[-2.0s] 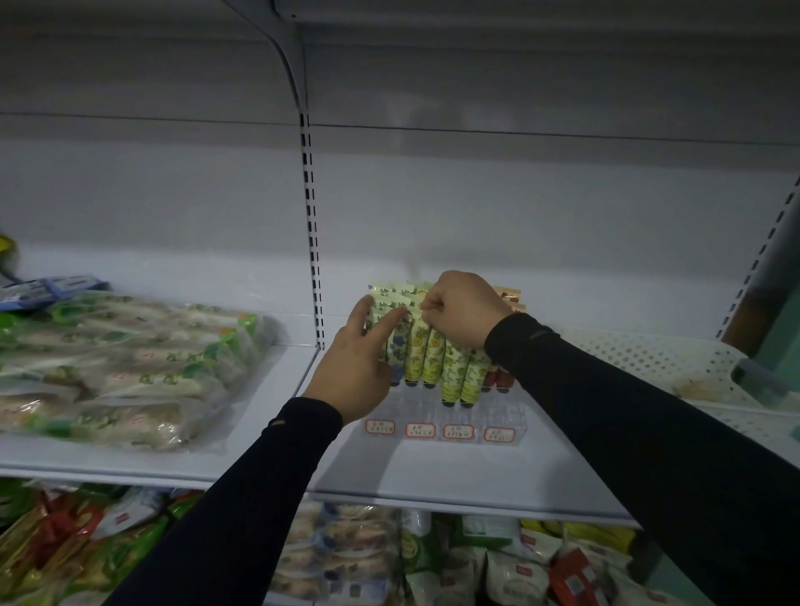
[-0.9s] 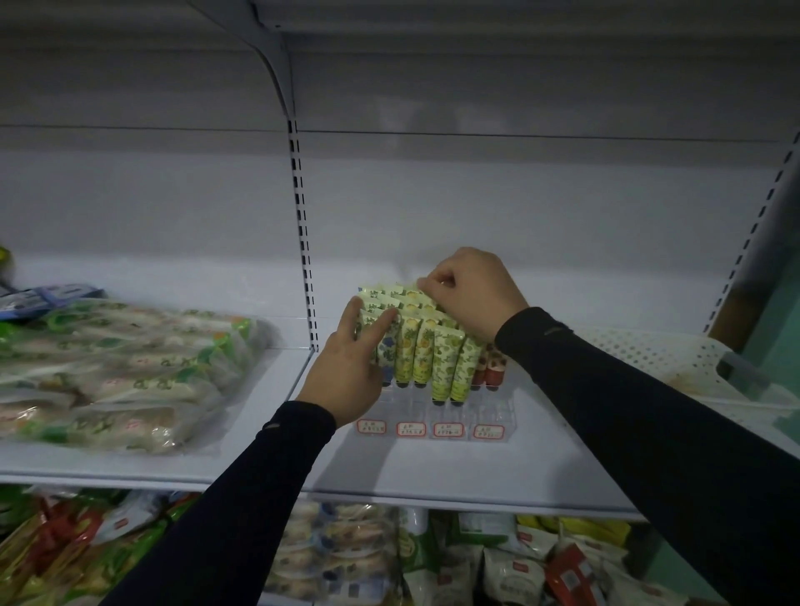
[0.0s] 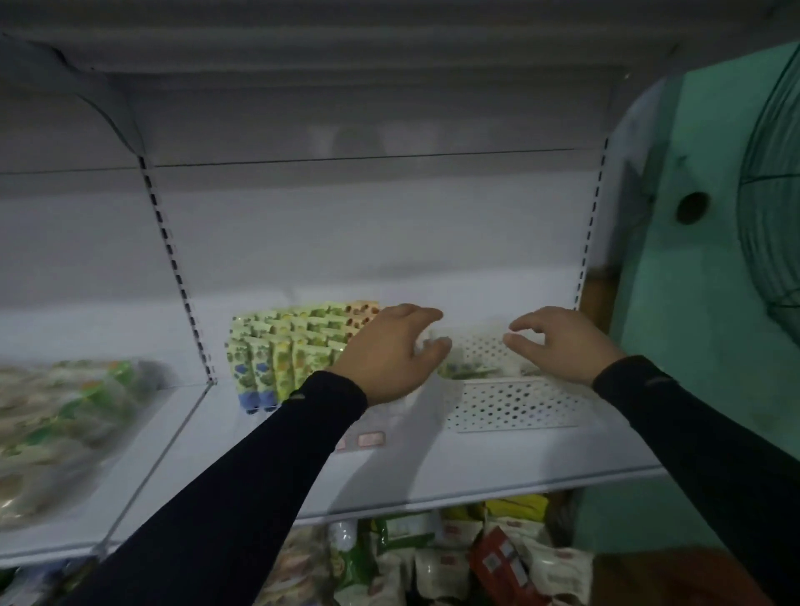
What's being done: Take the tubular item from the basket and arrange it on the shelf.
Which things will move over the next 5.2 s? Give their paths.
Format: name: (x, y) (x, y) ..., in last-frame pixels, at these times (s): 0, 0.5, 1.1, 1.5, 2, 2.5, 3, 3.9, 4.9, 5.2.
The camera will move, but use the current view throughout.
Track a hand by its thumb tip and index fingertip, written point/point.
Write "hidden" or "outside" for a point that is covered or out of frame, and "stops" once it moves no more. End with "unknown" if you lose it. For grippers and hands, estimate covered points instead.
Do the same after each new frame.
yellow hand cream tube: hidden hidden hidden hidden hidden (541, 321) (431, 352) (303, 415) (283, 426) (302, 416)
orange hand cream tube with red base: hidden hidden hidden (519, 365) (531, 341) (518, 287) (397, 328) (268, 410) (223, 414) (195, 419)
pale green hand cream tube with blue base: hidden hidden hidden hidden (505, 343) (490, 314) (372, 363) (230, 456) (210, 456) (193, 464)
pale green hand cream tube with black cap: hidden hidden hidden hidden (499, 328) (473, 296) (355, 349) (218, 466) (196, 468) (179, 473)
left hand: (445, 336)/(439, 307) (516, 376)/(497, 360) (509, 382)/(496, 355) (511, 385)/(497, 359) (513, 354)/(498, 327) (516, 294)/(489, 277) (396, 336)/(381, 311) (261, 422)/(264, 394) (230, 423)/(217, 399) (206, 424)/(187, 409)
right hand: (503, 335)/(507, 329) (522, 362)/(531, 351) (521, 374)/(532, 374) (523, 372)/(531, 373) (516, 330)/(522, 318) (507, 267)/(510, 265) (376, 304)/(380, 308) (256, 387)/(273, 382) (256, 422)/(253, 407) (269, 418)/(279, 390)

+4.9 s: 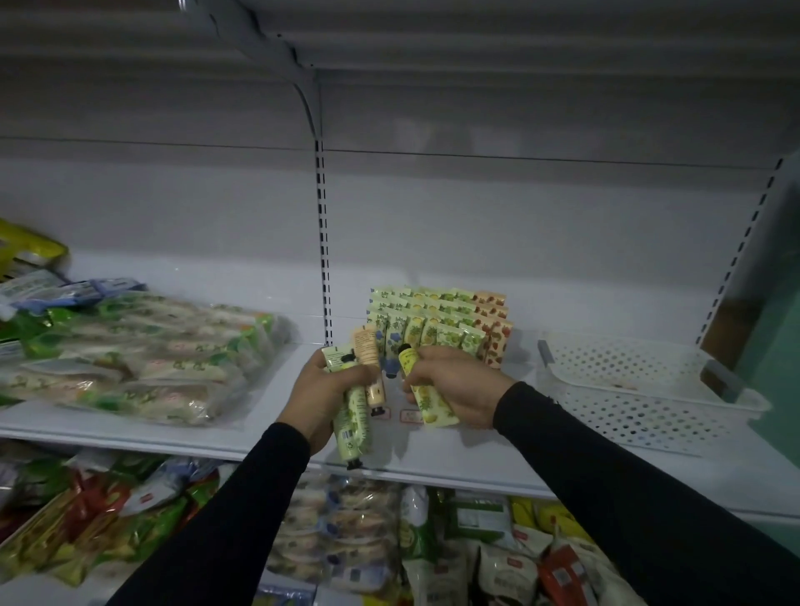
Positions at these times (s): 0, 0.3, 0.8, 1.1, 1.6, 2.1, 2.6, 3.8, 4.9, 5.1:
yellow hand cream tube: (425, 390) (447, 384) (438, 324) (423, 330) (411, 343) (409, 356) stops
orange hand cream tube with red base: (370, 370) (342, 370) (328, 374) (327, 374) (328, 376) (327, 376) (328, 376) (358, 367) (410, 363) (415, 358)
pale green hand cream tube with blue base: (356, 402) (337, 407) (328, 412) (327, 412) (327, 412) (328, 413) (328, 413) (341, 406) (365, 421) (376, 421)
pale green hand cream tube with black cap: (345, 410) (326, 412) (320, 416) (319, 418) (319, 418) (320, 418) (320, 419) (328, 407) (369, 412) (380, 412)
left hand: (377, 378)/(364, 356) (352, 375)/(335, 361) (337, 376)/(322, 368) (332, 376)/(319, 369) (333, 378)/(318, 369) (333, 377)/(320, 369) (334, 377)/(320, 370) (367, 378)/(355, 353) (398, 395)/(404, 367) (410, 393)/(413, 368)
right hand: (404, 381)/(399, 368) (422, 379)/(423, 358) (436, 318)/(446, 298) (439, 301)/(449, 319) (414, 307)/(415, 315) (407, 325)/(416, 335) (408, 323)/(421, 338) (388, 330)/(393, 348) (433, 320)/(421, 323) (435, 325)/(428, 324)

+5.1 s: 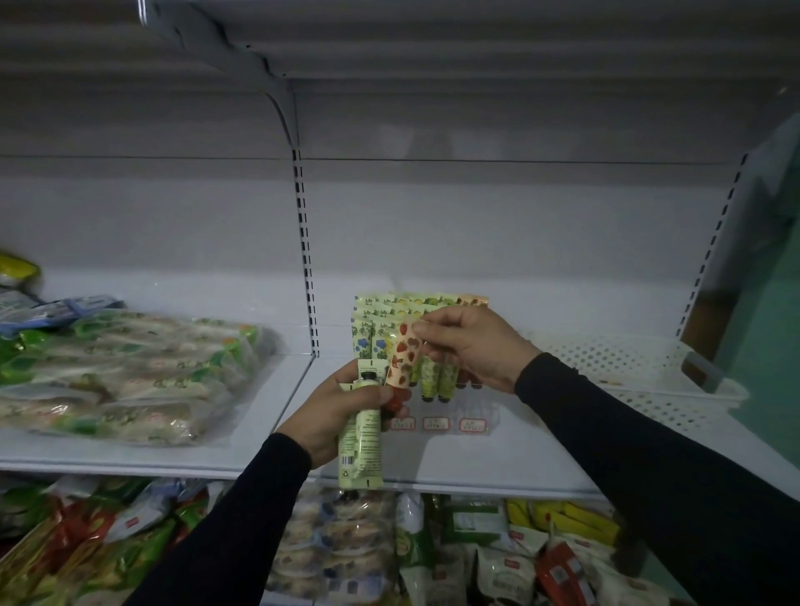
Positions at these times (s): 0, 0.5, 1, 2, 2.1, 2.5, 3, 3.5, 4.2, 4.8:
orange hand cream tube with red base: (400, 365) (485, 342) (491, 351) (487, 351) (487, 352) (492, 353) (496, 351) (490, 355) (488, 364) (488, 364)
pale green hand cream tube with blue base: (364, 431) (335, 430) (330, 429) (334, 427) (347, 420) (436, 358) (436, 365) (435, 372) (431, 353) (434, 373)
pale green hand cream tube with black cap: (368, 421) (320, 442) (318, 438) (321, 434) (330, 422) hidden hidden hidden hidden (416, 394)
left hand: (397, 400)/(399, 375) (343, 394)/(333, 389) (333, 389)/(326, 388) (339, 388)/(333, 384) (358, 384)/(348, 374) (437, 365)/(450, 317) (435, 373)/(452, 316) (441, 381)/(448, 319) (446, 356)/(438, 295) (451, 328)/(396, 318)
right hand: (419, 331)/(412, 330) (490, 307)/(490, 312) (486, 327)/(484, 333) (479, 330)/(478, 336) (477, 330)/(477, 339) (475, 329)/(475, 340) (471, 329)/(472, 339) (467, 331)/(467, 340) (481, 307)/(487, 330) (423, 379)/(426, 353)

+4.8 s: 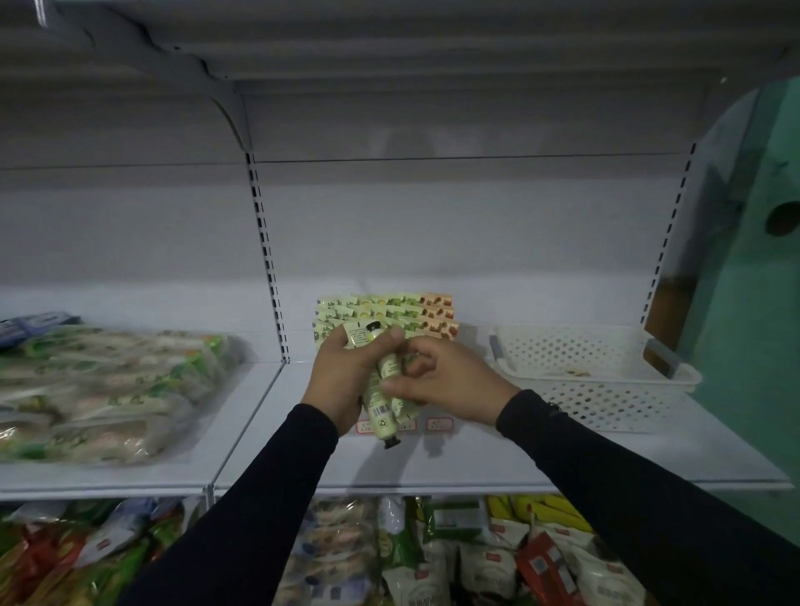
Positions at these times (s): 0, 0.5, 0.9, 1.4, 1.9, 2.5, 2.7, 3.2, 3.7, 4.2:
pale green hand cream tube with blue base: (392, 375) (424, 366) (412, 347) hidden hidden hidden hidden hidden hidden hidden
pale green hand cream tube with black cap: (376, 397) (363, 399) (351, 407) (388, 416) (374, 471) (371, 451) (360, 435) (344, 421) (353, 421) (363, 420)
left hand: (406, 330)/(357, 321) (391, 333)/(372, 342) (386, 358)/(375, 352) (412, 361)/(405, 355) (406, 410)/(390, 420) (403, 387)/(382, 389) (390, 374)/(353, 357) (368, 368)/(347, 375) (391, 368)/(367, 370) (392, 370)/(385, 368)
right hand: (378, 382)/(385, 355) (420, 356)/(403, 366) (420, 335)/(418, 336) (384, 338)/(387, 362) (409, 411)/(407, 422) (396, 388)/(396, 378) (415, 348)/(415, 355) (413, 330)/(428, 350) (406, 329)/(419, 346) (402, 329)/(406, 332)

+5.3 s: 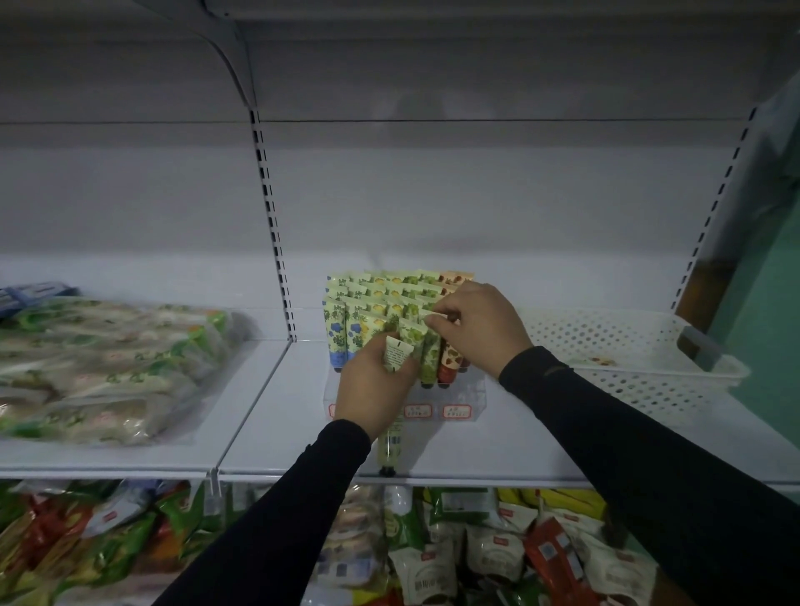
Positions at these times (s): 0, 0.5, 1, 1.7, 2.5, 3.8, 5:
orange hand cream tube with red base: (449, 362) (449, 362) (449, 362) (449, 362) (449, 362) (449, 362) (456, 347)
pale green hand cream tube with black cap: (394, 407) (381, 409) (343, 382) (344, 387) (368, 371) (401, 344) (405, 346)
left hand: (414, 349)/(401, 342) (396, 351)/(376, 361) (367, 326)/(348, 340) (364, 389)/(355, 378) (384, 371)/(379, 364) (403, 358)/(413, 306) (407, 360)/(417, 301)
right hand: (426, 310)/(430, 306) (412, 314)/(416, 323) (415, 308)/(425, 322) (417, 310)/(428, 323) (414, 302)/(419, 309) (437, 310)/(451, 328) (466, 313)/(481, 328)

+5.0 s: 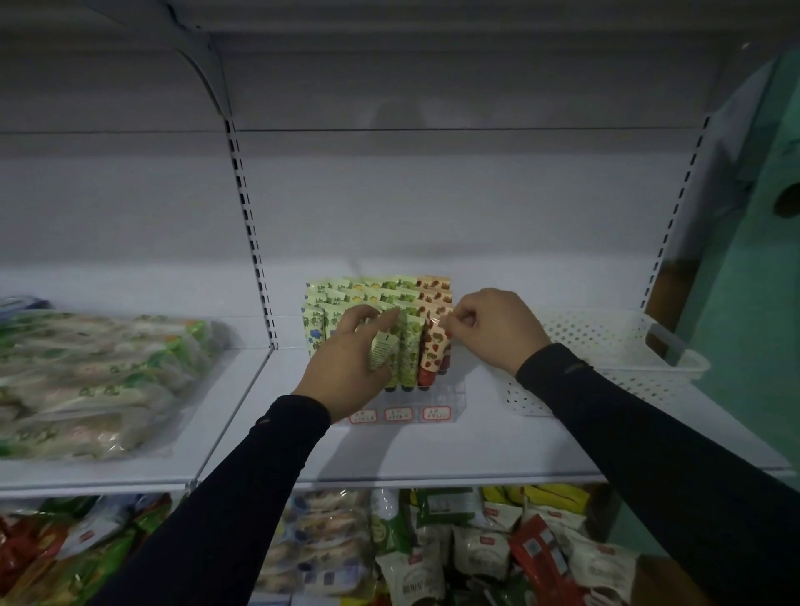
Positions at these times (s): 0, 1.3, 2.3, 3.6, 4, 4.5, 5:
orange hand cream tube with red base: (434, 350) (428, 351) (425, 372) (425, 372) (425, 372) hidden hidden
pale green hand cream tube with blue base: hidden hidden (416, 357) (325, 336) (316, 343) (328, 354) (334, 353)
pale green hand cream tube with black cap: (384, 350) (382, 345) (378, 401) (255, 403) (261, 400) (282, 383) (310, 371)
left hand: (386, 364)/(395, 305) (386, 359)/(393, 297) (423, 375)/(426, 354) (280, 378)/(288, 374) (286, 383)/(288, 377) (311, 377)/(305, 370) (331, 371)/(326, 368)
right hand: (443, 316)/(457, 330) (431, 307)/(457, 334) (444, 308)/(464, 337) (338, 294)/(340, 307) (318, 303)/(332, 321) (327, 316)/(336, 324) (335, 315)/(347, 330)

